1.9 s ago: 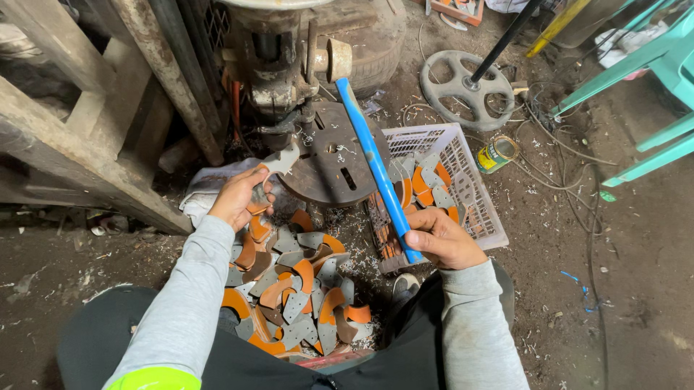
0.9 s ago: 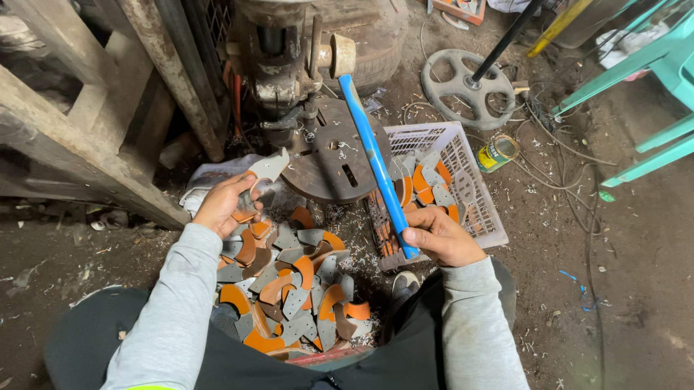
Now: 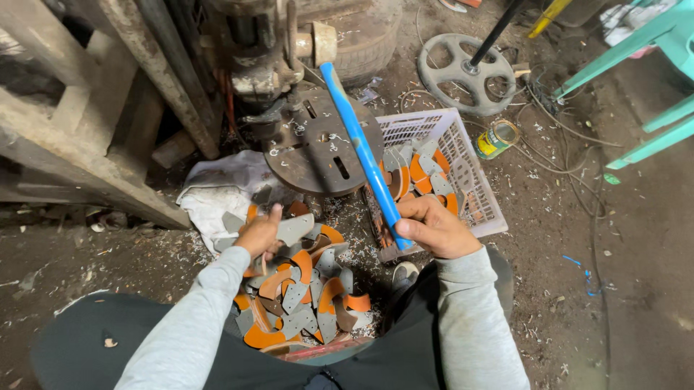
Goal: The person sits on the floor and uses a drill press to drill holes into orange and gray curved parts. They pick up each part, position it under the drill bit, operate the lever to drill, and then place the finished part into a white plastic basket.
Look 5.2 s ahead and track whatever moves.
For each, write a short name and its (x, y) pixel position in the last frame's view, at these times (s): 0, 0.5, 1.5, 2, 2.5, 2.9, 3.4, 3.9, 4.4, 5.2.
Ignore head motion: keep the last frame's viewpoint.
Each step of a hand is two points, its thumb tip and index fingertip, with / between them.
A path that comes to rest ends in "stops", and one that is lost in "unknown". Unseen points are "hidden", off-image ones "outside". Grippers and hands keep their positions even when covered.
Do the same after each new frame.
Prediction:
gray and brown curved part: (286, 232) (453, 202) hidden hidden hidden hidden hidden hidden hidden hidden
orange and gray curved part: hidden hidden (286, 210) (191, 184) (276, 198) (197, 169) (269, 204) (212, 179) (255, 169) (261, 171)
left hand: (284, 210)/(283, 234) (370, 230)/(370, 234) (270, 209)/(270, 203) (183, 175)/(187, 176) (250, 195)/(249, 196) (192, 160)/(195, 163) (244, 201)/(244, 200) (193, 175)/(194, 176) (237, 167)/(239, 167) (245, 169)/(243, 172)

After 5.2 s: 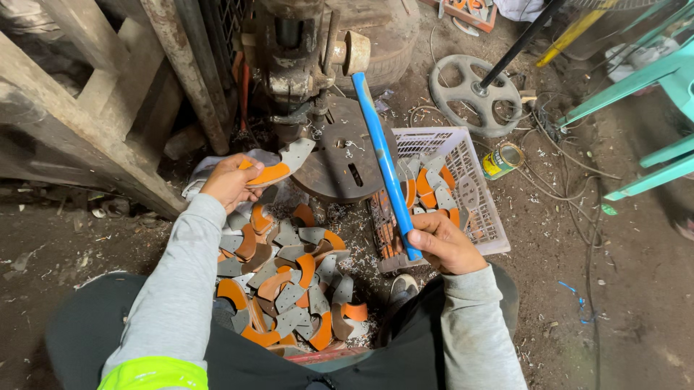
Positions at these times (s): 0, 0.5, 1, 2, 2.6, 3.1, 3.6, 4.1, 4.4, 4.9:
orange and gray curved part: (278, 169) (279, 169) (279, 168) (276, 167) (270, 165) (269, 165) (269, 165) (256, 176) stops
left hand: (262, 166)/(260, 168) (265, 165)/(262, 166) (265, 164)/(262, 166) (263, 162)/(260, 165) (255, 159)/(254, 163) (255, 160)/(252, 162) (254, 160)/(251, 161) (239, 172)/(236, 172) stops
right hand: (409, 238)/(397, 243) (404, 236)/(402, 246) (401, 236)/(395, 243) (393, 235)/(395, 246) (397, 238)/(396, 248) (416, 237)/(407, 243) (418, 238)/(403, 242) (408, 242)/(401, 249) (397, 240)/(394, 246) (415, 238)/(408, 246)

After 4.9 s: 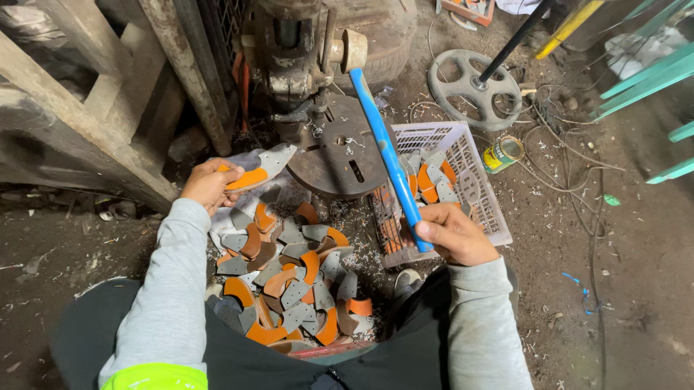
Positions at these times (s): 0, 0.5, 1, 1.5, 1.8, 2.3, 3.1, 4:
orange and gray curved part: (257, 174) (258, 175) (256, 174) (242, 221) (305, 274) (285, 171) (311, 187) (278, 162)
left hand: (241, 170)/(238, 170) (242, 170)/(238, 171) (242, 169)/(240, 171) (216, 214)/(207, 202) (285, 259)/(291, 241) (269, 188)/(265, 165) (299, 197)/(282, 147) (276, 161)/(281, 166)
right hand: (417, 230)/(409, 240) (423, 231)/(419, 243) (424, 227)/(416, 239) (403, 239)/(398, 244) (406, 234)/(398, 237) (414, 232)/(409, 241) (416, 232)/(409, 242) (424, 230)/(404, 232)

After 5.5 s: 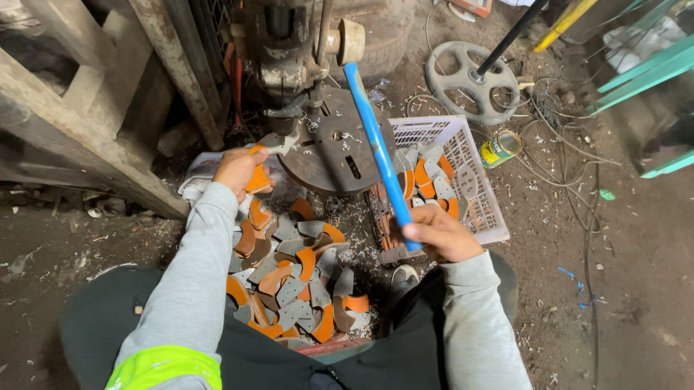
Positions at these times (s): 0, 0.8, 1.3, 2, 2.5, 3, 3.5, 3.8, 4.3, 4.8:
orange and gray curved part: (266, 155) (257, 169) (255, 168) (288, 222) (475, 197) (475, 197) (475, 197) (475, 197) hidden hidden
orange and gray curved part: hidden hidden hidden (308, 262) (308, 262) (308, 262) (308, 255) (298, 263) (310, 223) (281, 159)
left hand: (264, 152)/(268, 156) (253, 166)/(258, 169) (254, 167)/(257, 171) (271, 205)/(260, 231) (350, 222)/(354, 228) (294, 276)/(285, 266) (297, 270)/(312, 254) (287, 271)/(294, 261) (293, 237)/(295, 233) (281, 182)/(278, 159)
right hand: (399, 232)/(393, 239) (393, 228)/(391, 234) (421, 228)/(408, 234) (413, 230)/(400, 236) (413, 225)/(399, 232) (416, 227)/(400, 233) (411, 225)/(395, 231) (411, 225)/(395, 230) (417, 227)/(400, 228) (417, 220)/(401, 223)

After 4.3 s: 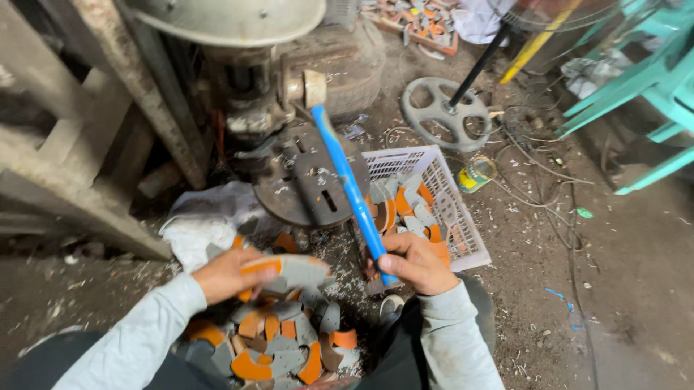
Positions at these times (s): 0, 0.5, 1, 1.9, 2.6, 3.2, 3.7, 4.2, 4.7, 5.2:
blue drill press lever: (354, 195) (351, 193) (351, 193) (355, 198) (343, 194) (352, 194) (355, 194) (352, 196) (345, 196) (338, 192)
orange and gray curved part: (280, 268) (250, 207) (283, 241) (250, 202) (250, 205) (245, 203) stops
left hand: (270, 280)/(274, 275) (257, 226)/(254, 204) (273, 253)/(277, 231) (249, 219)/(248, 199) (248, 218)/(249, 196) (247, 216)/(248, 196) (245, 215)/(248, 196) (246, 214)/(245, 197) stops
right hand: (384, 266)/(370, 267) (384, 259)/(371, 261) (383, 262)/(369, 264) (388, 265)/(376, 272) (360, 264)/(360, 263) (389, 261)/(377, 269) (382, 261)/(375, 270) (384, 262)/(378, 270) (363, 266)/(363, 271) (353, 261)/(358, 266)

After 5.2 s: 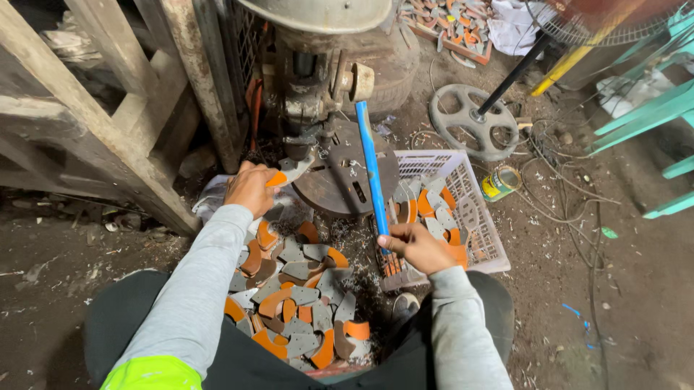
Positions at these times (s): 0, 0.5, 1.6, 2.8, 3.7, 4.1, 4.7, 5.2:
blue drill press lever: (372, 177) (383, 181) (385, 179) (387, 179) stops
orange and gray curved part: (284, 175) (283, 177) (270, 186) (284, 175) (306, 223) (286, 181) (285, 176) (279, 177)
left hand: (276, 190)/(277, 173) (275, 189)/(276, 174) (262, 201)/(263, 181) (276, 191)/(276, 173) (304, 219)/(314, 217) (280, 179)/(287, 179) (278, 174)/(284, 176) (274, 171)/(281, 173)
right hand: (381, 243)/(384, 249) (392, 245)/(394, 253) (401, 243)/(397, 252) (412, 247)/(403, 254) (422, 242)/(412, 250) (417, 246)/(404, 247) (407, 247)/(402, 253) (416, 252)/(406, 255)

